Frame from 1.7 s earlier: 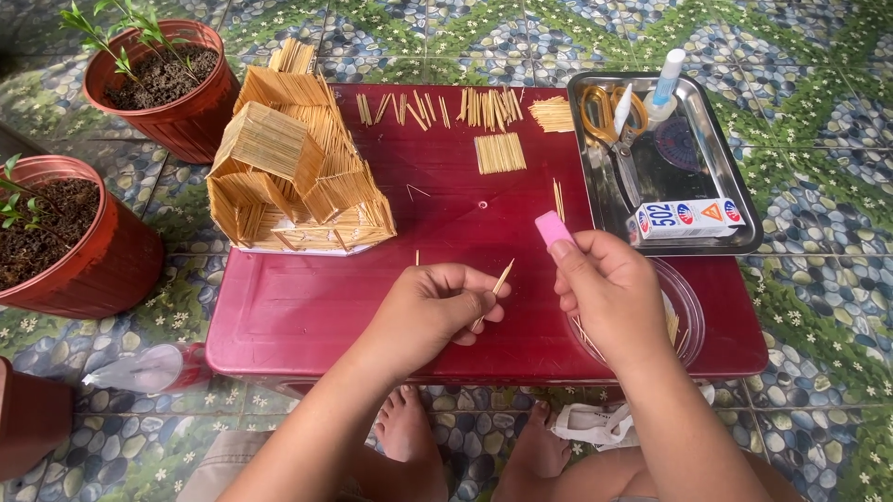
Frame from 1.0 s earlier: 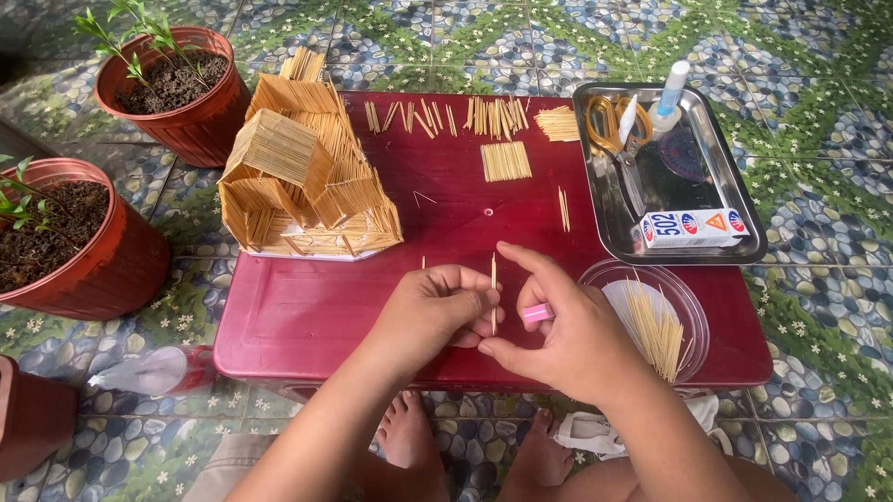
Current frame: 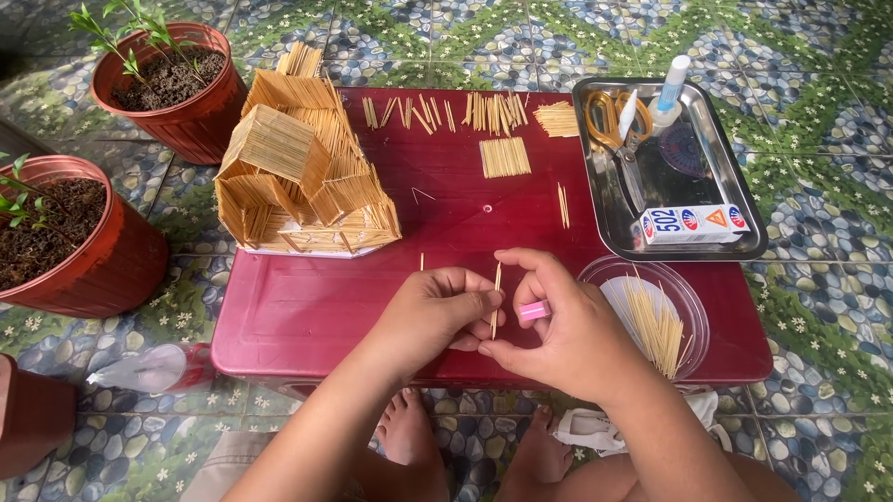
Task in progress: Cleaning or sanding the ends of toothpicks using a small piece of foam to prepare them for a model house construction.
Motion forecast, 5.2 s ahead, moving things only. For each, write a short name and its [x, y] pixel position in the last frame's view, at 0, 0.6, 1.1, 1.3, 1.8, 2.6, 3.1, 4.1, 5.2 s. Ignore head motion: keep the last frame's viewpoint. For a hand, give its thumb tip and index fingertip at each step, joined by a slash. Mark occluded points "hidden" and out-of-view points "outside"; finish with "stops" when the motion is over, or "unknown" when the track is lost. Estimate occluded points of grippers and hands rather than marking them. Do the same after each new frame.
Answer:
small pink foam block: [533, 311] [535, 310] [540, 302] [549, 296] [534, 116] [675, 172] [662, 301] [685, 275] [565, 283]
pointed wooden toothpick: [495, 300] [496, 299] [495, 291] [492, 279] hidden hidden hidden hidden hidden
thin wooden toothpick: hidden hidden hidden hidden hidden hidden hidden [642, 275] [498, 283]
left hand: [498, 300]/[501, 302] [499, 301]/[501, 302] [495, 290]/[496, 293] [489, 279]/[490, 283] [476, 268]/[483, 263] [473, 260]/[482, 261] [468, 262]/[480, 262] [476, 268]/[489, 270] [507, 294]/[503, 291]
right hand: [493, 350]/[498, 256] [497, 351]/[500, 254] [488, 345]/[503, 247] [500, 298]/[498, 288] [501, 142]/[514, 149] [627, 189]/[613, 197] [615, 320]/[645, 331] [661, 287]/[647, 294] [565, 282]/[541, 283]

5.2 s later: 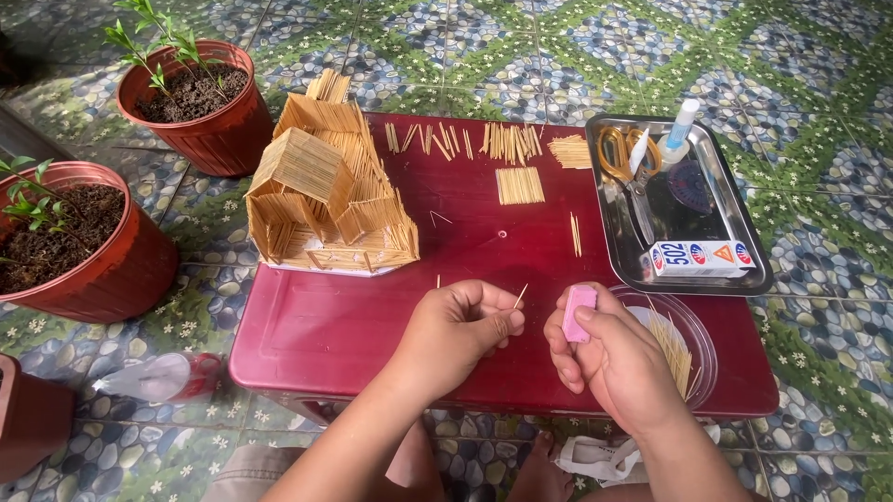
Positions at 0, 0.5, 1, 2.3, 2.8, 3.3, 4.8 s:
small pink foam block: [579, 311] [544, 323] [576, 296] [547, 317] [569, 304] [549, 315] [548, 312]
thin wooden toothpick: [513, 308] [529, 317] [524, 322] [521, 324] [525, 325] [519, 312] [523, 325]
left hand: [522, 319]/[518, 316] [532, 340]/[529, 335] [525, 333]/[522, 332] [524, 329]/[527, 338] [518, 332]/[515, 337] [527, 328]/[522, 332] [528, 334]/[523, 337]
right hand: [579, 310]/[555, 309] [545, 331]/[544, 353] [574, 302]/[557, 310] [551, 321]/[541, 338] [569, 312]/[549, 306] [551, 324]/[536, 332] [547, 317]/[540, 328]

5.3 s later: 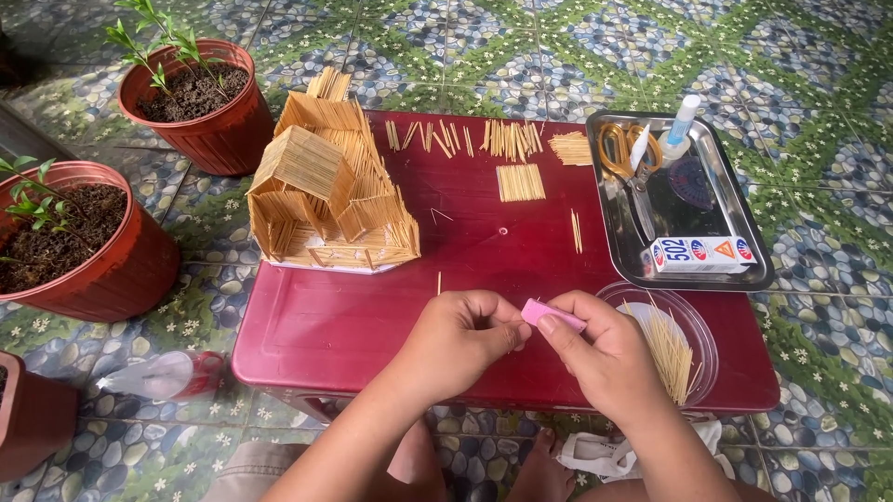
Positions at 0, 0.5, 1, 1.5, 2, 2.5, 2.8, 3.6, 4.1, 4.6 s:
small pink foam block: [547, 315] [563, 307] [540, 322] [562, 293] [550, 310] [547, 315] [566, 293] [566, 334] [559, 337] [557, 337]
right hand: [543, 320]/[535, 331] [566, 317]/[552, 304] [541, 329]/[530, 337] [565, 304]/[555, 316] [550, 315]/[545, 329] [544, 319]/[539, 336] [570, 303]/[560, 317] [529, 356]/[535, 294] [513, 370]/[524, 293] [514, 366]/[521, 297]

